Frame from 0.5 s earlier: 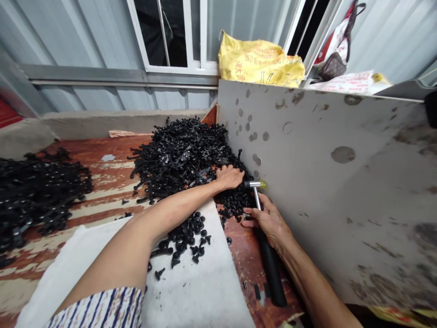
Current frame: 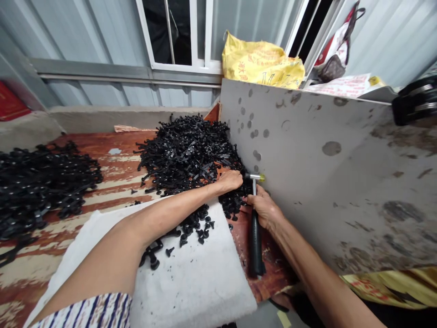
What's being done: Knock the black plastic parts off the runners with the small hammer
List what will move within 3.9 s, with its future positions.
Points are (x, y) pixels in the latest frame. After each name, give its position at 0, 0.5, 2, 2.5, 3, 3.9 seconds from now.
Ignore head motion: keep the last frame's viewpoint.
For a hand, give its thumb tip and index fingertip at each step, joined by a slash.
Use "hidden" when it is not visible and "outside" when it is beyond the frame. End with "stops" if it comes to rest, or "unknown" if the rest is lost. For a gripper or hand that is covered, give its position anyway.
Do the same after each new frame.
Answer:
small hammer with black grip: (255, 221) (244, 204) hidden hidden (281, 247) (280, 258)
handful of black plastic parts: (236, 189) (233, 184) (198, 214) stops
left hand: (241, 176)/(241, 183) (235, 172)/(238, 179) outside outside outside (162, 254)/(178, 248)
right hand: (242, 187)/(243, 183) (231, 170)/(230, 173) unknown

